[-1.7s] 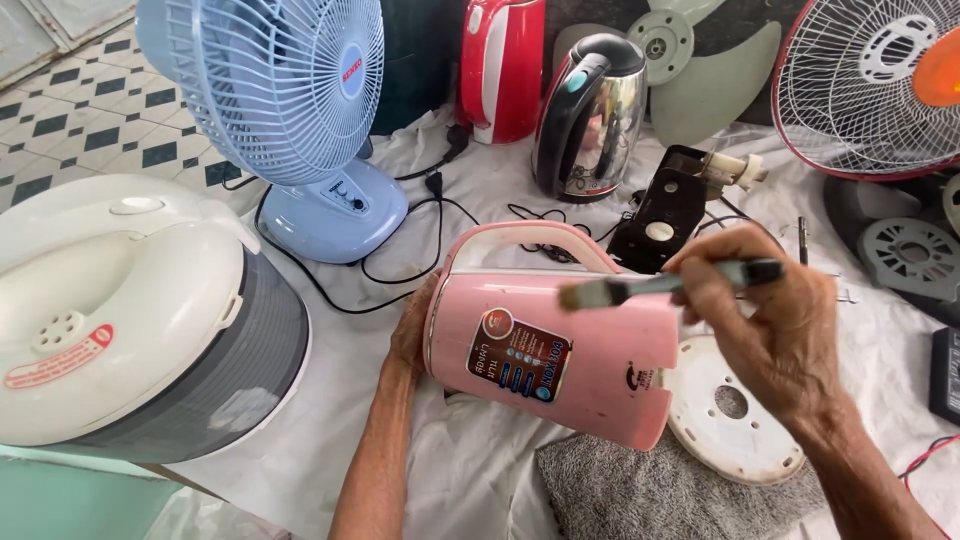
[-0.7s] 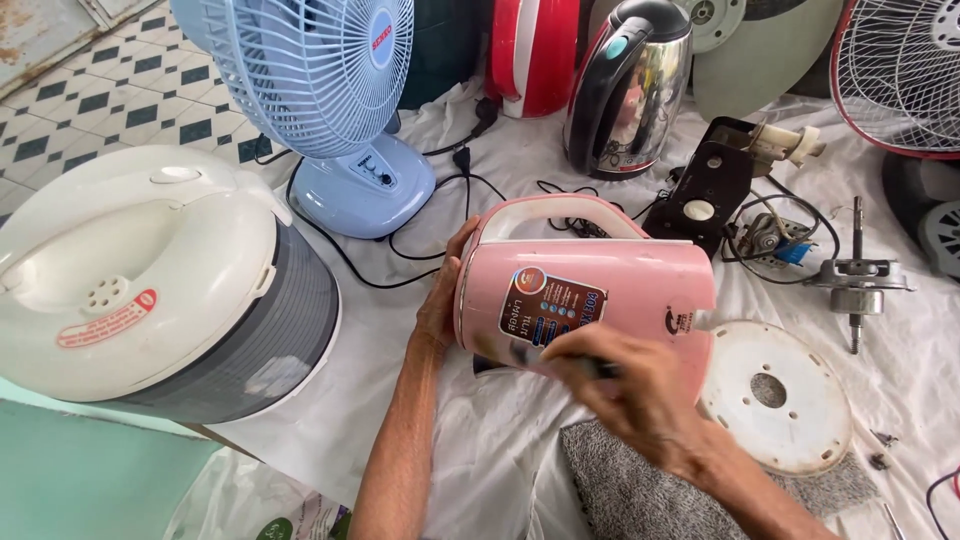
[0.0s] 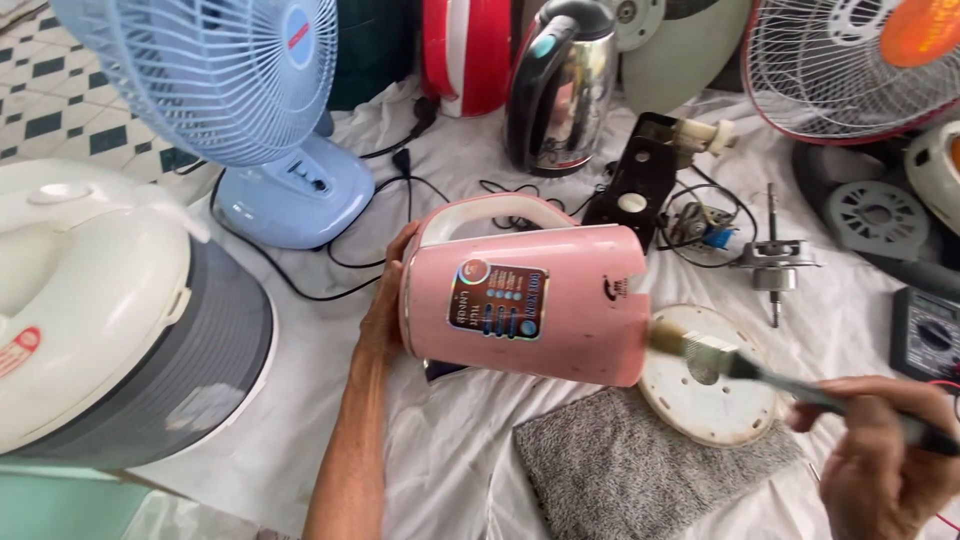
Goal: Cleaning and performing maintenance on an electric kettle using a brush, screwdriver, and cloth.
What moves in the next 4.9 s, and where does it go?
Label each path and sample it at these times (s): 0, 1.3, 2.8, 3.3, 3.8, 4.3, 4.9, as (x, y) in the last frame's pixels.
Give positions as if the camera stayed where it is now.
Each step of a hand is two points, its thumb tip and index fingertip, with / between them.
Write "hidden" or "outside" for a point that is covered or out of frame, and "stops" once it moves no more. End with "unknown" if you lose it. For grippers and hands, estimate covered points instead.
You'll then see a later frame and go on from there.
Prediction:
pink electric kettle: (525, 300) (492, 320) (494, 310) (494, 311) (506, 316) (516, 320) (517, 319)
black-handled paintbrush: (780, 384) (704, 394) outside (927, 507) stops
round white kettle base cover: (708, 375) (708, 375) (708, 375) (709, 364) (729, 388) (651, 381) (636, 379)
left hand: (397, 265)/(419, 228) (389, 275)/(413, 245) (409, 275)/(427, 240) (397, 274)/(419, 244) (412, 272)/(435, 233) stops
right hand: (854, 404)/(839, 387) (683, 410)/(667, 396) outside (723, 441)/(725, 393) (730, 491)/(741, 399) (631, 480)/(667, 384) (608, 471)/(649, 384)

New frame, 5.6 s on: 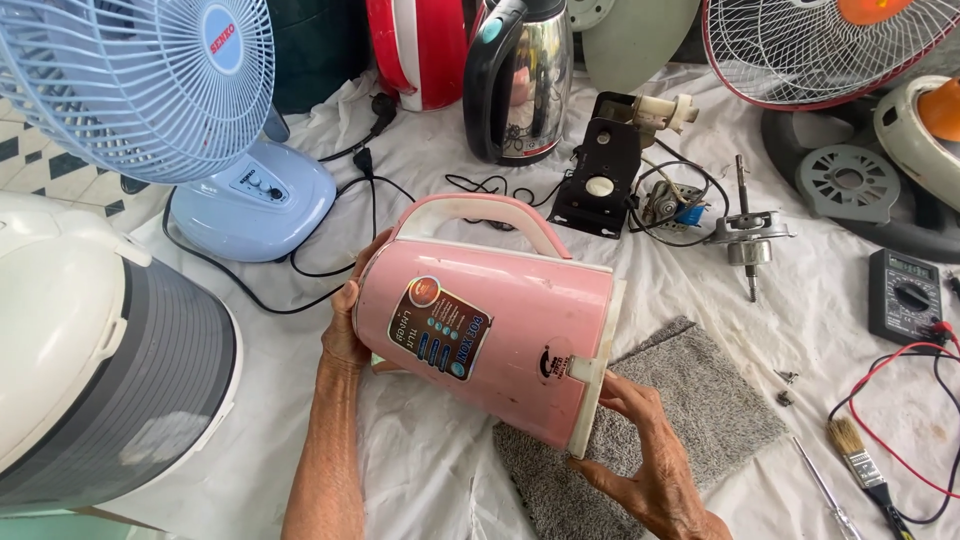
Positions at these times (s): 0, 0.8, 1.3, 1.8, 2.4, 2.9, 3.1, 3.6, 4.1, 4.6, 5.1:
pink electric kettle: (483, 330) (480, 327) (482, 324) (473, 332) (488, 322) (464, 307) (455, 309) (446, 307) (439, 312) (447, 316) (459, 318)
round white kettle base cover: (598, 369) (595, 364) (598, 360) (591, 369) (606, 361) (577, 350) (563, 350) (544, 351) (534, 363) (542, 362) (554, 363)
small screw: hidden hidden hidden hidden hidden hidden hidden (804, 404) (797, 401) (766, 388) (603, 329)
left hand: (362, 279)/(394, 234) (359, 286)/(394, 239) (360, 270)/(389, 235) (354, 285)/(390, 240) (371, 243)/(399, 232) (357, 279)/(391, 238) (343, 284)/(368, 268) (332, 279)/(350, 273) (322, 286)/(342, 278) (324, 280)/(350, 282) (350, 276)/(375, 252)
right hand: (570, 473)/(606, 379) (567, 471)/(597, 372) (793, 321)/(758, 256) (660, 265)/(613, 220) (656, 318)/(647, 260) (881, 478)/(887, 462) (873, 477)/(876, 462) (820, 412)/(815, 404) (806, 415)/(804, 408) (765, 402)/(766, 390) (609, 339)/(608, 333)

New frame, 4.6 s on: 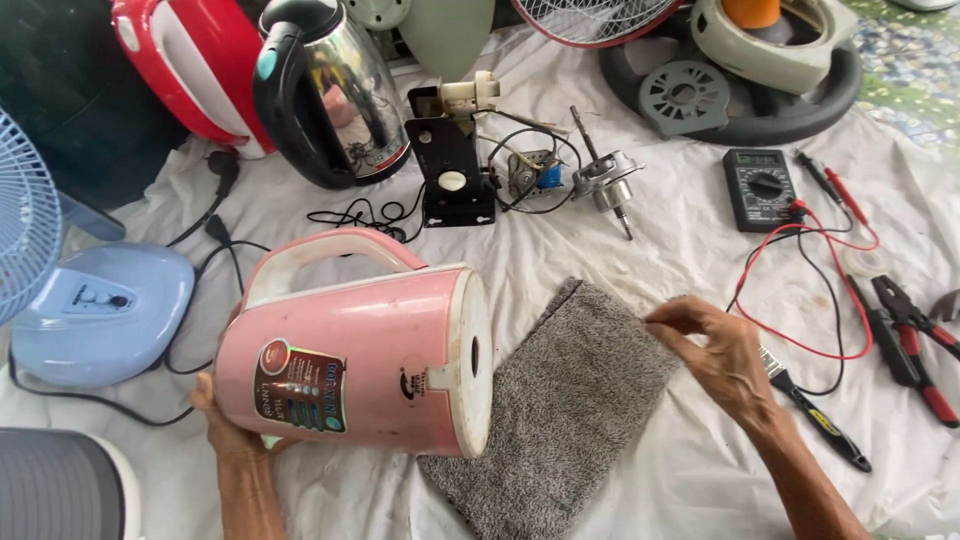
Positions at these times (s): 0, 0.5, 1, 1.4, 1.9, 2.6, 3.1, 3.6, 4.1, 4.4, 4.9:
pink electric kettle: (353, 357) (347, 362) (348, 361) (351, 359) (360, 367) (369, 365) stops
round white kettle base cover: (473, 360) (470, 362) (472, 361) (467, 363) (457, 392) (462, 392) (469, 387) (471, 388) stops
small screw: (645, 321) (473, 326) (472, 324) hidden hidden hidden (469, 365) (464, 371) (470, 370) (473, 370) hidden
left hand: (195, 378)/(234, 364) (196, 373)/(234, 331) (194, 342)/(231, 347) (196, 368)/(226, 329) (233, 353)/(240, 340) (230, 372)/(241, 344) (233, 371)/(241, 344) (232, 369)/(237, 340) (236, 367)/(239, 335) (230, 372)/(259, 339) (231, 373)/(267, 351)
right hand: (648, 334)/(646, 323) (479, 334)/(481, 326) (473, 325)/(479, 323) (464, 331)/(478, 289) (464, 362)/(474, 312) (469, 363)/(482, 306) (472, 365)/(479, 358) (472, 369)/(472, 369) (475, 370)/(481, 371) (479, 383)/(488, 370) (712, 361)/(713, 343)

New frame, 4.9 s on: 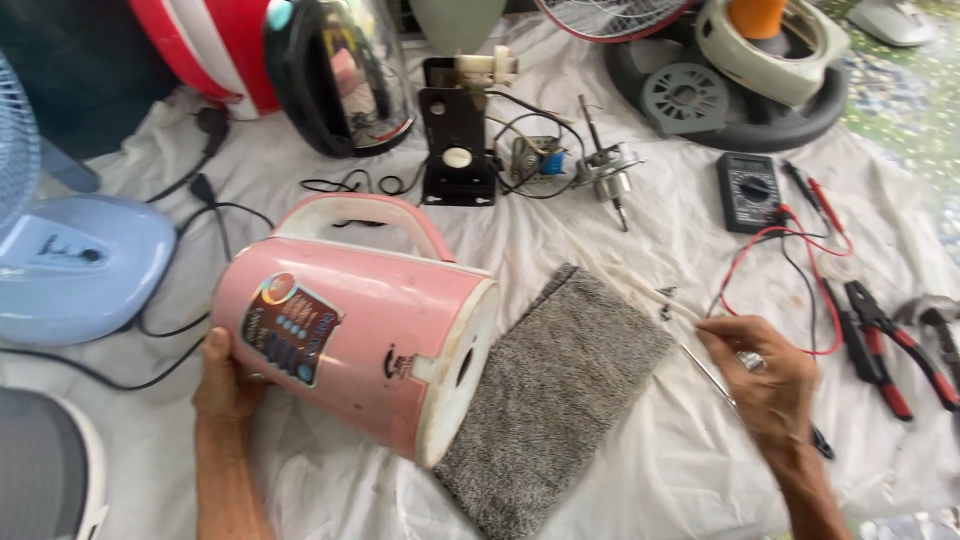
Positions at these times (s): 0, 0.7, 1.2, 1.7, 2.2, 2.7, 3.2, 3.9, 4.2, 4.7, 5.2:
clear-handled screwdriver: (711, 376) (698, 376) (553, 368) (546, 367) (544, 371) (538, 373) (536, 370) (539, 366) (529, 368) (527, 368) (551, 369)
right hand: (696, 344)/(699, 327) (703, 405)/(704, 366) (560, 393)/(550, 357) (554, 393)/(543, 356) (543, 389)/(543, 354) (532, 389)/(540, 374) (532, 386)/(537, 379) (534, 382)/(542, 372) (534, 382)/(539, 378) (533, 381)/(539, 379) (554, 389)/(557, 378)

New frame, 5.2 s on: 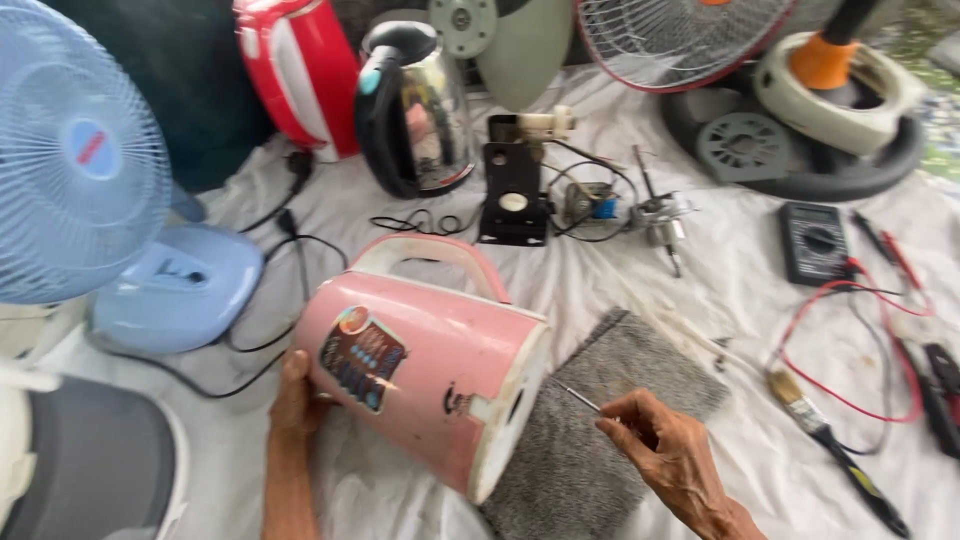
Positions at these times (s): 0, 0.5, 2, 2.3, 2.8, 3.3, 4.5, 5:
clear-handled screwdriver: (603, 413) (706, 423) stops
small screw: (720, 363) hidden (523, 472) (510, 435) (503, 427) hidden hidden hidden
right hand: (605, 433)/(609, 422) (728, 385)/(728, 371) (542, 476)/(535, 468) (525, 445)/(525, 437) (512, 440)/(512, 429) (515, 433)/(517, 417) (514, 439)/(514, 427) (700, 441)/(697, 413)

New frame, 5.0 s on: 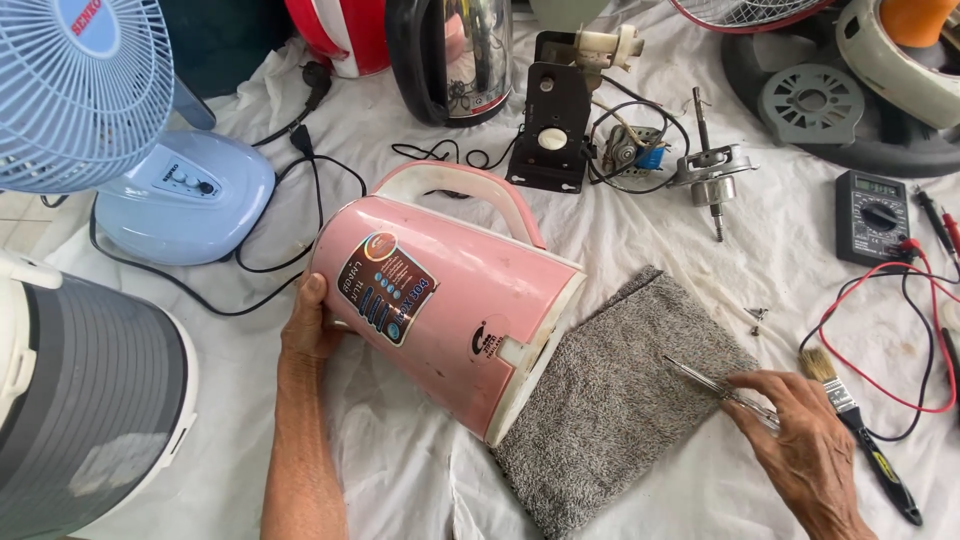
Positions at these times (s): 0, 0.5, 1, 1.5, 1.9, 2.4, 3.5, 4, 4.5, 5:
pink electric kettle: (446, 300) (450, 304) (451, 307) (453, 306) (452, 306) (451, 305) (453, 307) (447, 305) (442, 307) (430, 317)
round white kettle base cover: (538, 357) (540, 355) (541, 360) (541, 360) (541, 359) (540, 359) (539, 361) (537, 358) (529, 357) (518, 371)
clear-handled screwdriver: (730, 393) (634, 426) (609, 425) (608, 422) (607, 428) (593, 423) (588, 423) (643, 404) (702, 412) (702, 412)
right hand: (726, 415)/(727, 387) (637, 449)/(627, 411) (617, 450)/(606, 414) (613, 446)/(605, 408) (599, 449)/(601, 422) (599, 444)/(599, 429) (588, 441)/(593, 433) (642, 429)/(647, 415) unknown

